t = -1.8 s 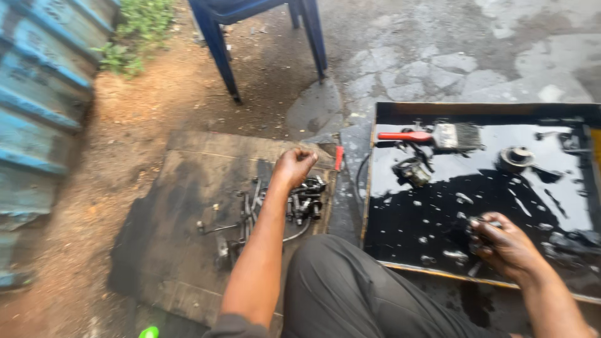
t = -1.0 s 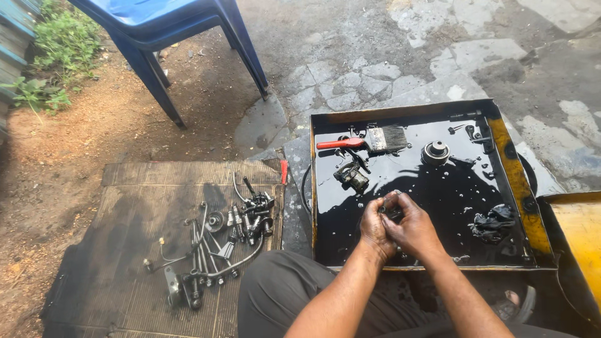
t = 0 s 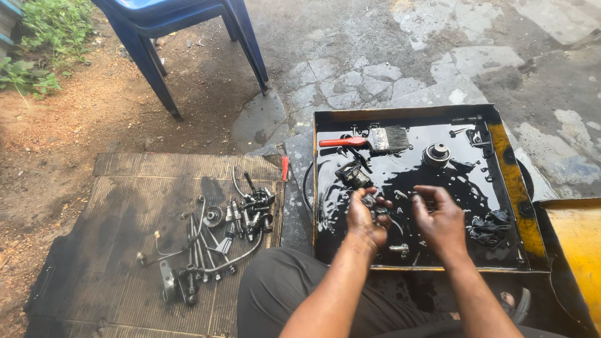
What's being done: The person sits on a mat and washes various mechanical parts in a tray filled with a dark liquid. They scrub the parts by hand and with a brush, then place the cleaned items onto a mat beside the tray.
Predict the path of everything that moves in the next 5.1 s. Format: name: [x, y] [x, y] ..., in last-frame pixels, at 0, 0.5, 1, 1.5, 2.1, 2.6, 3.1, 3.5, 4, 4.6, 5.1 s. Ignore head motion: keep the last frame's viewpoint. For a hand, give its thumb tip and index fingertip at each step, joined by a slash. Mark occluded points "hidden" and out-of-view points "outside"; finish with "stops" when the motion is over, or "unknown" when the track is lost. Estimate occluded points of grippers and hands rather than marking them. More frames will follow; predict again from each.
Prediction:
handful of oily nuts and bolts: [374, 207] [336, 195] [333, 187] [335, 185] [338, 188] [339, 188] [340, 190] [343, 194] stops
left hand: [363, 190]/[374, 190] [326, 176]/[339, 175] [321, 170]/[333, 168] [322, 171]/[334, 170] [327, 171]/[338, 171] [329, 171]/[340, 172] [332, 172]/[343, 174] [335, 173]/[346, 175] [336, 172]/[347, 174] [339, 173]/[349, 176] [342, 174]/[351, 176]
right hand: [409, 202]/[412, 190] [343, 219]/[339, 204] [366, 229]/[364, 218] [337, 213]/[339, 196] [379, 213]/[393, 188] [361, 258]/[356, 228] [402, 244]/[406, 220] [383, 268]/[412, 225] [420, 264]/[433, 228] [436, 253]/[460, 236] [408, 253]/[417, 232]

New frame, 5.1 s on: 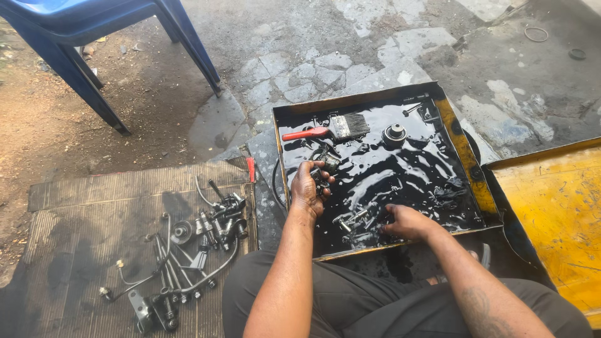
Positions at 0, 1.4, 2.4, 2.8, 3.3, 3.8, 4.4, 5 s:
handful of oily nuts and bolts: [318, 179] [322, 180] [365, 211] [370, 203] [370, 204] [308, 158] [234, 144] [159, 258]
handful of bolts and washers: hidden [362, 195] [390, 196] [389, 192] [386, 197] [391, 198] [385, 202] [377, 196]
left hand: [311, 162]/[320, 164] [315, 162]/[325, 163] [379, 192]/[374, 200] [387, 203]/[379, 206] [379, 189]/[377, 191] [309, 133]/[312, 140] [234, 122]/[238, 126] [136, 245]/[156, 242]
right hand: [383, 229]/[388, 207] [358, 207]/[359, 194] [396, 179]/[384, 175] [396, 179]/[388, 176] [395, 179]/[382, 178] [398, 181]/[383, 178] [390, 184]/[377, 183] [380, 178]/[366, 180]

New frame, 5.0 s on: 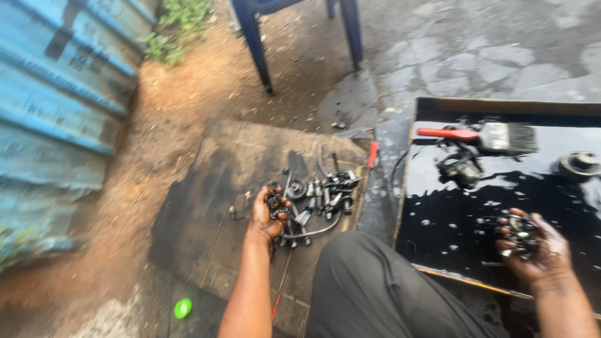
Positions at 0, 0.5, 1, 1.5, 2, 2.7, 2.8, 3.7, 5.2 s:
handful of oily nuts and bolts: [276, 206] [273, 222] [310, 204] [300, 212] [301, 217] [301, 217] hidden hidden hidden
handful of bolts and washers: [521, 235] [532, 239] [524, 235] [514, 234] [507, 218] [305, 197] [280, 208] [284, 224] hidden
left hand: [263, 188]/[277, 191] [267, 207]/[270, 205] [316, 199]/[317, 188] [301, 211]/[306, 196] [281, 194]/[279, 186] [295, 187]/[304, 170] [271, 199]/[277, 182] [270, 209]/[278, 208] [463, 254]/[469, 239]
right hand: [534, 215]/[512, 211] [536, 219]/[517, 210] [533, 220]/[519, 215] [522, 217]/[505, 210] [516, 207]/[504, 199] [298, 190]/[294, 187] [269, 203]/[266, 199] [306, 183]/[303, 175] [524, 265]/[542, 241]

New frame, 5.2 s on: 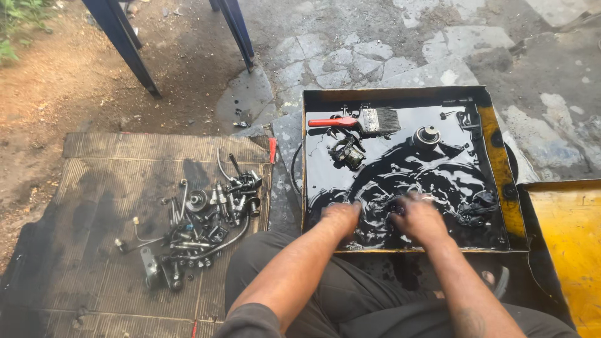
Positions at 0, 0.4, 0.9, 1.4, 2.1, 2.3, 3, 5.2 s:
left hand: [350, 223]/[354, 209] [322, 224]/[320, 216] [334, 216]/[337, 204] [339, 196]/[336, 178] [330, 184]/[328, 173] [329, 179]/[324, 170] [358, 170]/[370, 174] unknown
right hand: [392, 220]/[400, 197] [381, 243]/[400, 214] [377, 213]/[382, 188] [379, 239]/[346, 210] [349, 204]/[340, 188] [352, 199]/[346, 183] [390, 176]/[381, 170] unknown

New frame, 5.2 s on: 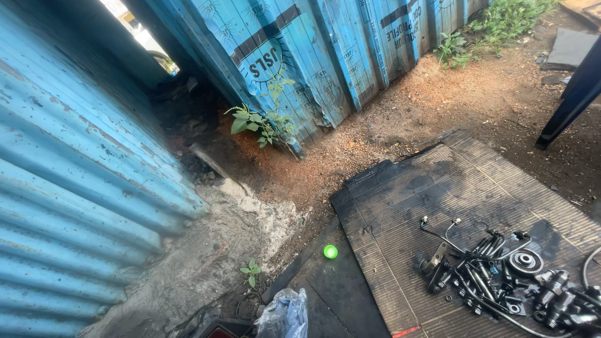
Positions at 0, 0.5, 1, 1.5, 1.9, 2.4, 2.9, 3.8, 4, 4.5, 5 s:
handful of long metal bolts: hidden hidden hidden outside outside outside outside outside outside [439, 230] [475, 234]

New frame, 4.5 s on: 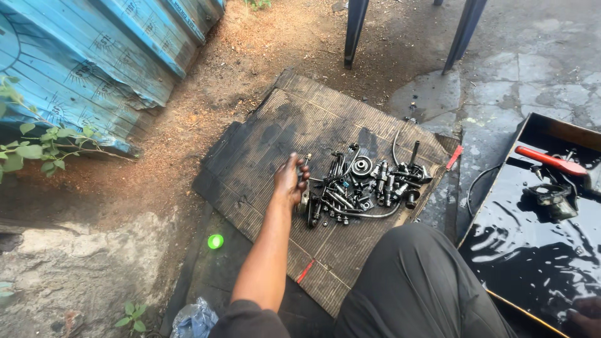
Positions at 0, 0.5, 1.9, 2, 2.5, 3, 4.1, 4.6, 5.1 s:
handful of long metal bolts: [301, 175] [332, 163] hidden hidden hidden hidden hidden hidden hidden
thin curved metal clip: hidden hidden [600, 288] [582, 272] hidden hidden [505, 207] [512, 209] [522, 228]
left hand: [294, 154]/[301, 162] [334, 149]/[329, 152] [593, 294]/[600, 281] [573, 274]/[575, 271] [525, 266]/[521, 259] [531, 257]/[521, 241] [508, 202]/[503, 191] [512, 209]/[508, 201] [523, 226]/[520, 214]
right hand: [549, 303]/[573, 287] [552, 298]/[556, 270] outside outside outside [546, 298]/[561, 243] [526, 273]/[509, 232] [523, 246]/[520, 222] [536, 266]/[531, 240]

